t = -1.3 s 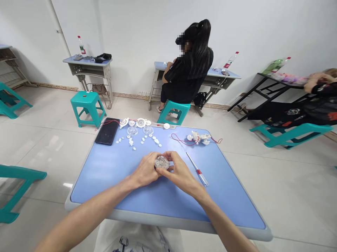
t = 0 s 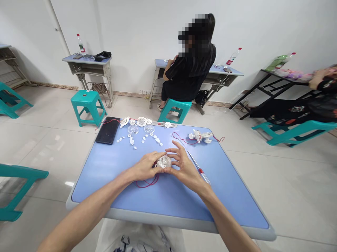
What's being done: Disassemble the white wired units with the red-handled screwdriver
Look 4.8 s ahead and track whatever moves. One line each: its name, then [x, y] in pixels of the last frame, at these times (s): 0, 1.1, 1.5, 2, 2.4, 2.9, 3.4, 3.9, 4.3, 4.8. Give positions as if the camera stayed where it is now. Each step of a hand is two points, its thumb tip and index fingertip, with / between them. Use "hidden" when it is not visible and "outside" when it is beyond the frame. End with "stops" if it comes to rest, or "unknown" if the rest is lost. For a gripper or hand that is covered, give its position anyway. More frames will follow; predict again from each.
red-handled screwdriver: [200, 171] [200, 171] [208, 168] [200, 148] [186, 159] [182, 161] [178, 159] stops
left hand: [167, 170]/[170, 155] [164, 172]/[169, 157] [164, 171]/[169, 157] [164, 172]/[168, 157] [165, 172]/[168, 157] [166, 172]/[168, 159] [166, 172]/[168, 158] [166, 171]/[168, 161] stops
right hand: [163, 168]/[171, 142] [201, 173]/[205, 178] [210, 170]/[213, 170] [209, 138]/[206, 140] [185, 157]/[188, 153] [177, 160]/[179, 156] [174, 160]/[175, 158] [173, 156]/[175, 148] [174, 156]/[175, 147] [176, 155]/[175, 146]

